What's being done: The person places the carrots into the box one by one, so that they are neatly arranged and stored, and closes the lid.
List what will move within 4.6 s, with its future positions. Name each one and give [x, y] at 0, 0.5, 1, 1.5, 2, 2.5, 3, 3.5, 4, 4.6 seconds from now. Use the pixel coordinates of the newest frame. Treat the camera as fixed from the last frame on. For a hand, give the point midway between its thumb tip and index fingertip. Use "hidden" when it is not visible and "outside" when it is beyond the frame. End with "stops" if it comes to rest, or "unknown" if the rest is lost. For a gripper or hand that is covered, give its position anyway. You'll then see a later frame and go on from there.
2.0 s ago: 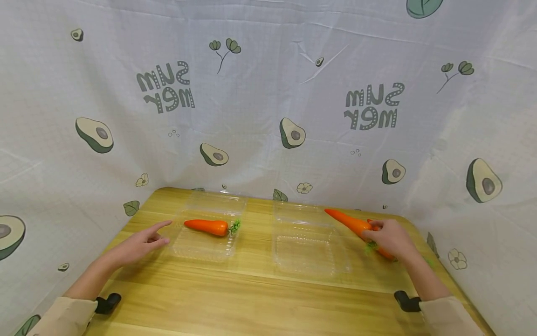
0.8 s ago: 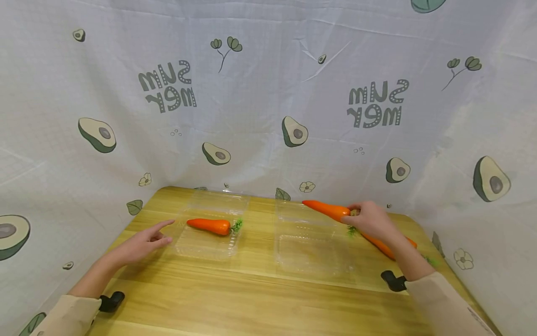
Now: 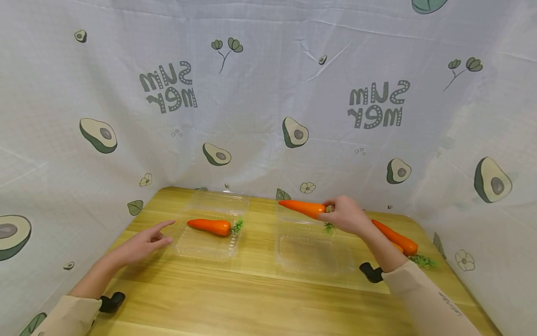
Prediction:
orange toy carrot: [305, 209] [293, 207] [282, 206] [273, 205] [264, 204] [254, 204] [241, 207] [229, 212] [216, 216] [211, 220]
right hand: [330, 214] [318, 212] [308, 212] [299, 210] [289, 209] [279, 209] [267, 214] [253, 217] [241, 219] [233, 225]

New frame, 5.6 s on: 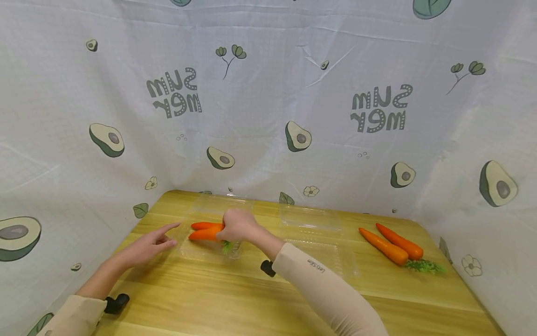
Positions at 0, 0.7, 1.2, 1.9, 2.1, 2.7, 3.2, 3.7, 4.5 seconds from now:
left hand: [186, 235] [186, 235] [186, 234] [186, 234] [186, 234] [187, 233] [188, 229] [192, 224] [215, 226]
right hand: [233, 238] [231, 243] [229, 246] [234, 241] [239, 240] [253, 235] [268, 231] [280, 229] [303, 228]

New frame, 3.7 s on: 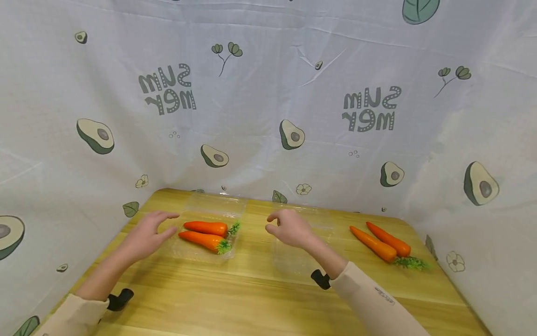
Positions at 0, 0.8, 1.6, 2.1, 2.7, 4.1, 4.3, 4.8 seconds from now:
left hand: [187, 223] [212, 225] [246, 235] [263, 242] [277, 250] [287, 251] stops
right hand: [276, 227] [298, 224] [315, 226] [323, 227] [338, 229] [364, 235] [367, 234] [372, 233]

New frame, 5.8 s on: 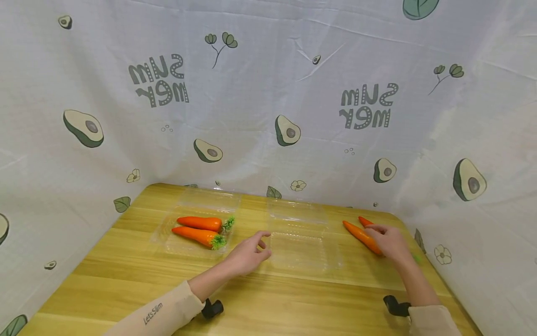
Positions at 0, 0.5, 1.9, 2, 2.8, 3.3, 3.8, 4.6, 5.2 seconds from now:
right hand: [378, 229] [383, 231] [387, 237] [386, 237] [384, 241] [386, 241] [389, 242] [395, 247] [395, 252]

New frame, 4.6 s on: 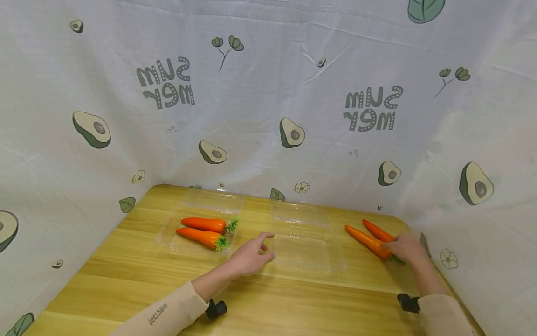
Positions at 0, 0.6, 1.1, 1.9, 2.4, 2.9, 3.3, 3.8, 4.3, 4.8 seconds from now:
light orange toy carrot: [369, 242] [370, 242] [370, 242] [371, 242] [370, 242] [369, 239] [367, 237] [364, 233] [361, 228] [356, 226]

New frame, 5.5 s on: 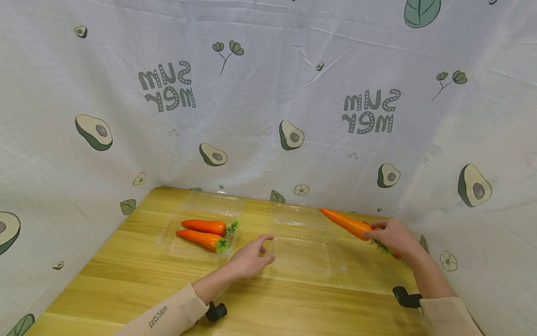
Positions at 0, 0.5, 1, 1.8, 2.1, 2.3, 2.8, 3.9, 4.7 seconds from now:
light orange toy carrot: [349, 224] [341, 224] [333, 227] [321, 229] [316, 230] [313, 230] [306, 231] [300, 235] [299, 239]
right hand: [377, 233] [371, 232] [361, 234] [347, 235] [343, 236] [340, 236] [332, 236] [326, 237] [326, 242]

